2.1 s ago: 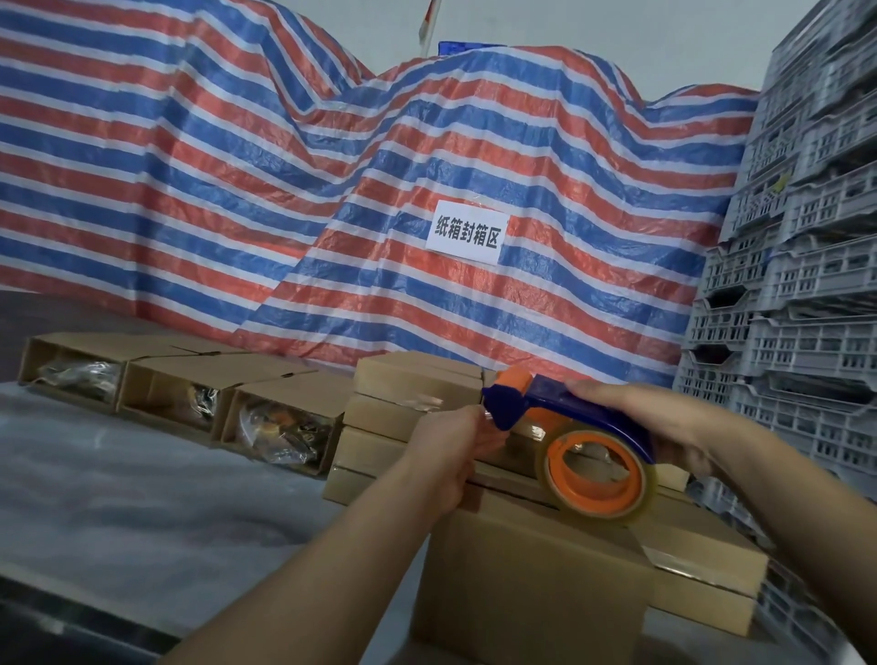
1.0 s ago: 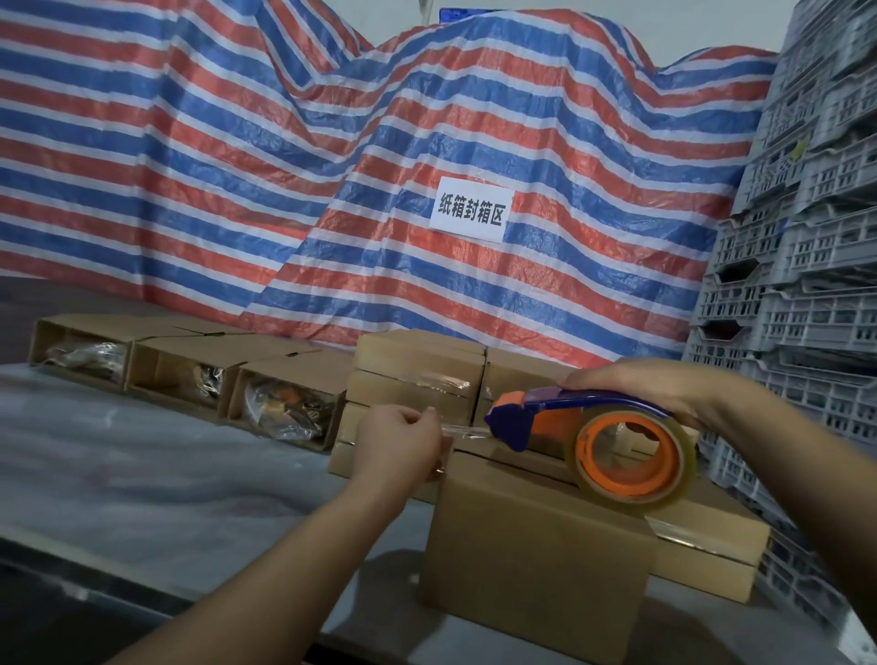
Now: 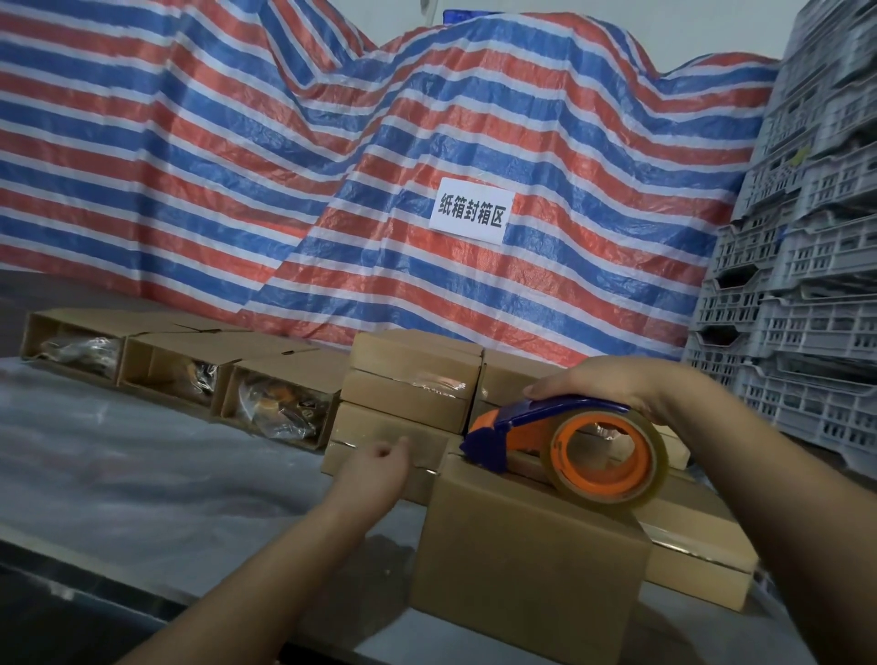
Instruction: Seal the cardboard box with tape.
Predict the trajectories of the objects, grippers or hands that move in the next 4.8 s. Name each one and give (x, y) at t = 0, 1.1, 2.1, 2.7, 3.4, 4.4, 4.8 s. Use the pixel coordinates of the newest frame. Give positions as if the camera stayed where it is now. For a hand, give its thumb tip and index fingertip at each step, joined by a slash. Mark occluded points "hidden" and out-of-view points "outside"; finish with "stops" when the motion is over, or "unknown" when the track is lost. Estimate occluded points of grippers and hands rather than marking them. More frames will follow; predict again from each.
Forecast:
blue and orange tape dispenser: (573, 448) (693, 492) (755, 561) (758, 573) (728, 635) (754, 629) (754, 629)
small brown cardboard box: (529, 562) (535, 564) (542, 563) (525, 561) (532, 560) (544, 566) (557, 546)
left hand: (410, 438)/(411, 467) (463, 447)/(449, 473) (654, 547)/(607, 478) (674, 575)/(661, 500) (685, 583)/(656, 458) (540, 482)/(475, 384) (508, 520)/(493, 477)
right hand: (519, 384)/(533, 409) (637, 431)/(624, 438) (713, 481)/(720, 524) (698, 527)/(769, 546) (715, 545)/(741, 582) (594, 563)/(630, 497) (607, 564)/(650, 503)

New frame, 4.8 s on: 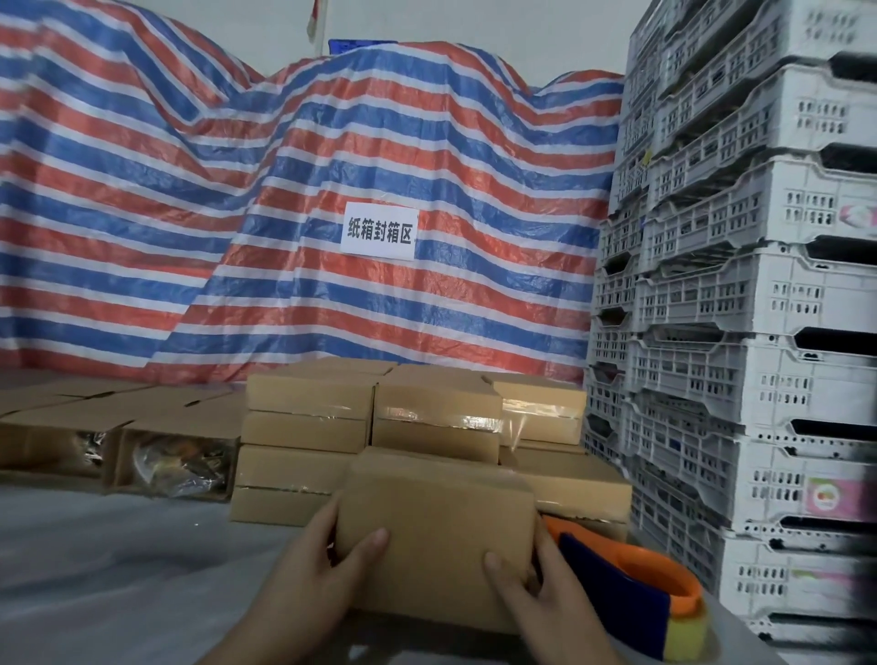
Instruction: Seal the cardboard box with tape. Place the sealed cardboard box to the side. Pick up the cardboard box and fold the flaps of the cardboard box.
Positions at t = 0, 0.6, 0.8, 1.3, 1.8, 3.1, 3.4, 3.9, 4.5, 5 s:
small brown cardboard box: (434, 540) (600, 423) (612, 441) (568, 439) (563, 433) (556, 427) stops
small brown cardboard box with bagged goods: (185, 444) (185, 444) (185, 444) (185, 444) (185, 444) (185, 444) (185, 444) (195, 448) (205, 454) (171, 453)
left hand: (388, 527)/(375, 491) (568, 435)/(557, 366) (587, 445)/(568, 384) (549, 427)/(529, 385) (540, 408)/(516, 385) (190, 504)/(173, 512) (188, 458)/(182, 475) (100, 466)/(101, 495) (96, 448)/(100, 486) outside/(8, 466)
right hand: (476, 546)/(515, 483) (652, 395)/(641, 427) (667, 405)/(660, 439) (629, 395)/(610, 423) (631, 389)/(620, 412) (265, 521)/(277, 548) (282, 506)/(294, 537) (170, 435)/(178, 447) (219, 437)/(219, 427) (188, 418)/(184, 418)

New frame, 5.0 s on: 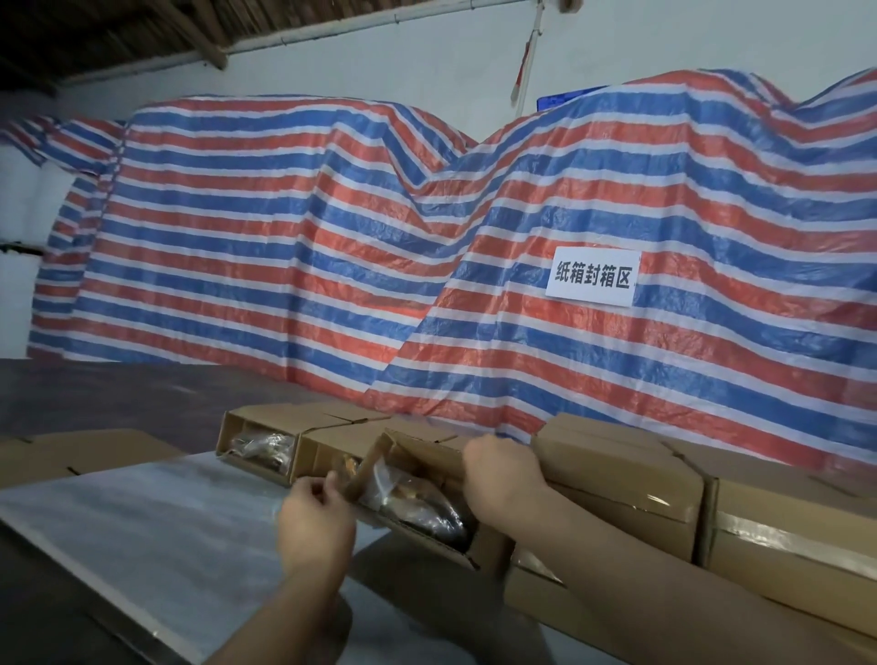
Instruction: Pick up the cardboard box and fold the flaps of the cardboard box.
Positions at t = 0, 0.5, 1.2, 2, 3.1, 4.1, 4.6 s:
small brown cardboard box with bagged goods: (432, 498) (450, 570) outside outside outside outside outside
left hand: (326, 476)/(333, 491) (342, 462)/(348, 476) (743, 586)/(717, 654) (679, 533)/(679, 548) (680, 619)/(701, 631) (651, 520)/(676, 573) (734, 567)/(720, 528)
right hand: (478, 474)/(471, 472) (523, 473)/(534, 490) outside outside outside outside outside

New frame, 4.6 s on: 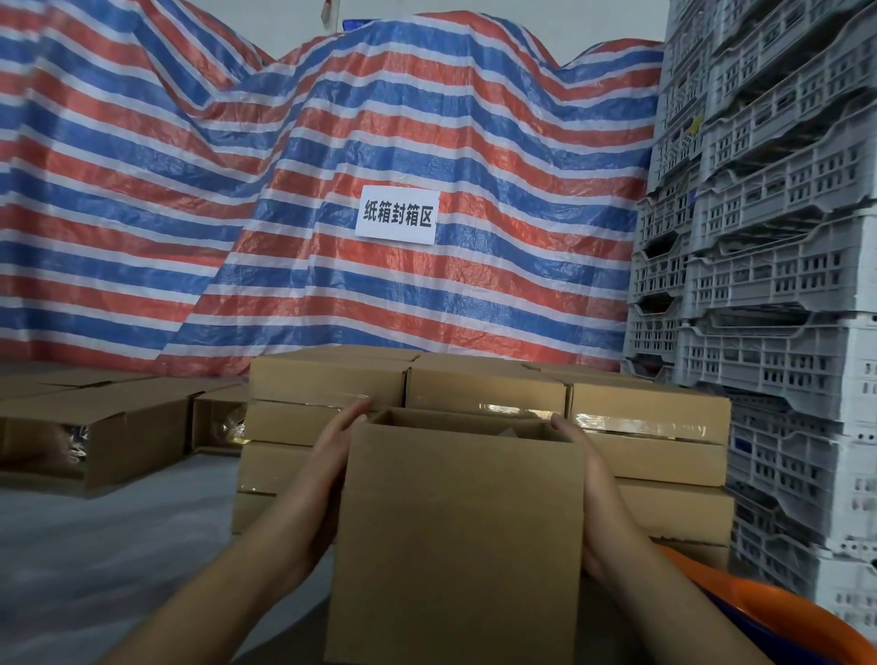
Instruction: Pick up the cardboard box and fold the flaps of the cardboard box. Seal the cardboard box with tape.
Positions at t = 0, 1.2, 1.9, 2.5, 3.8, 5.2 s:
blue and orange tape dispenser: (770, 617) (770, 617) (770, 617) (770, 617) (770, 617) (760, 645)
small brown cardboard box with bagged goods: (458, 539) (456, 547) (453, 561) (453, 564) (455, 566) (457, 593)
left hand: (376, 432)/(387, 406) (343, 419)/(405, 453) (387, 455)/(396, 452) (376, 459)/(378, 420) (505, 447)/(506, 453) (543, 531)/(501, 467)
right hand: (556, 414)/(519, 447) (508, 466)/(497, 436) (530, 434)/(505, 436) (513, 467)/(519, 423) (512, 455)/(490, 458) (660, 584)/(731, 621)

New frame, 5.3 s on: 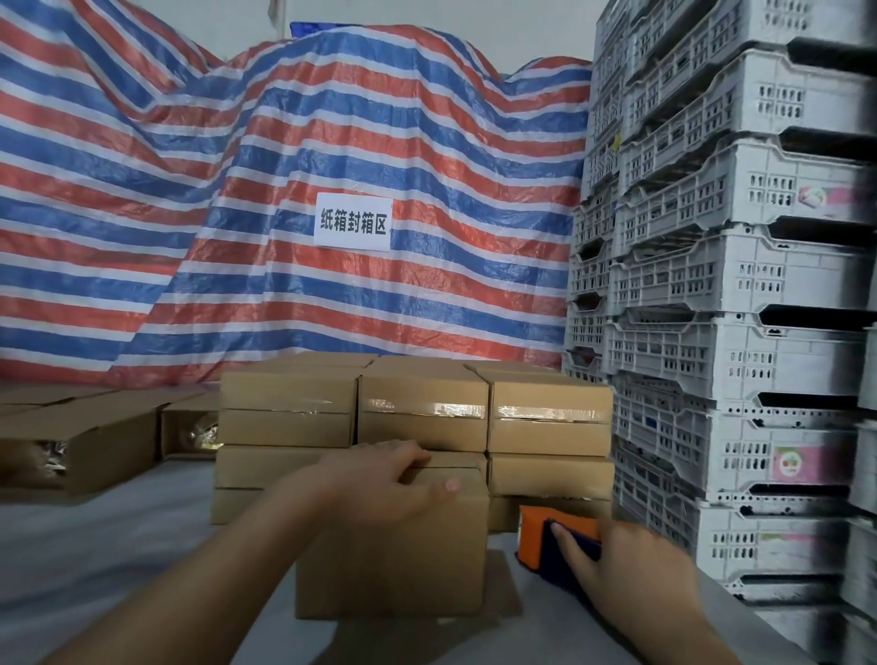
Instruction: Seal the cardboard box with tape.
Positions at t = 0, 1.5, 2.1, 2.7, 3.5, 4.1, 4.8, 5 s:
blue and orange tape dispenser: (582, 553) (444, 411) (440, 415) (470, 424) (439, 436) (435, 438) (440, 434) (494, 428)
left hand: (458, 483)/(437, 453) (366, 384)/(379, 391) (366, 416)/(373, 408) (321, 428)/(316, 419) (300, 478)/(292, 459) (313, 491)/(320, 497) (335, 454)/(339, 479) (335, 454)/(337, 477)
right hand: (550, 523)/(601, 549) (418, 358)/(431, 379) (413, 355)/(423, 381) (430, 371)/(442, 392) (380, 387)/(405, 405) (385, 387)/(396, 406) (387, 390)/(409, 411) (429, 385)/(465, 403)

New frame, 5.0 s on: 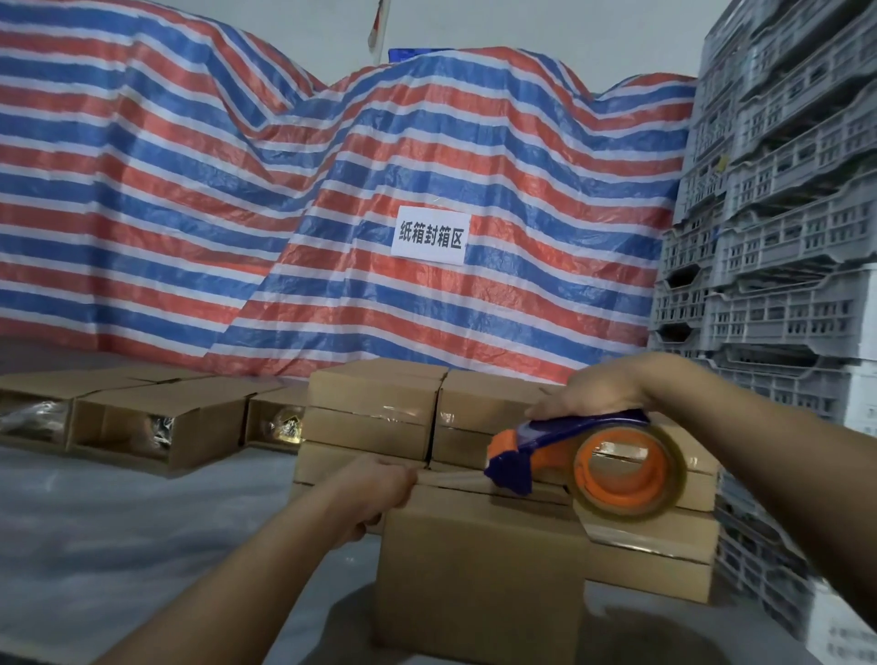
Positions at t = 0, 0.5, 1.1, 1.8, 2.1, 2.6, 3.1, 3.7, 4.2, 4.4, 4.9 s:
blue and orange tape dispenser: (589, 463) (609, 479) (694, 518) (764, 522) (694, 580) (706, 628) (730, 639) stops
small brown cardboard box with bagged goods: (482, 573) (495, 580) (494, 578) (499, 571) (497, 575) (497, 579) (493, 578) (490, 572) (487, 567) (486, 568) (474, 553)
left hand: (413, 466)/(412, 490) (497, 461)/(489, 451) (527, 537)/(487, 506) (607, 572)/(584, 485) (605, 571)/(590, 498) (612, 592)/(590, 496) (588, 609)/(581, 468) (414, 523)/(411, 489) (448, 523)/(397, 451) (434, 521)/(409, 477) (411, 499)/(410, 490)
right hand: (516, 407)/(551, 430) (533, 434)/(567, 451) (608, 455)/(649, 485) (653, 460)/(706, 492) (617, 515)/(669, 520) (637, 553)/(701, 605) (586, 462)/(545, 470) (516, 606)/(567, 496) (512, 593)/(555, 506) (511, 588)/(559, 505) (507, 596)/(553, 503)

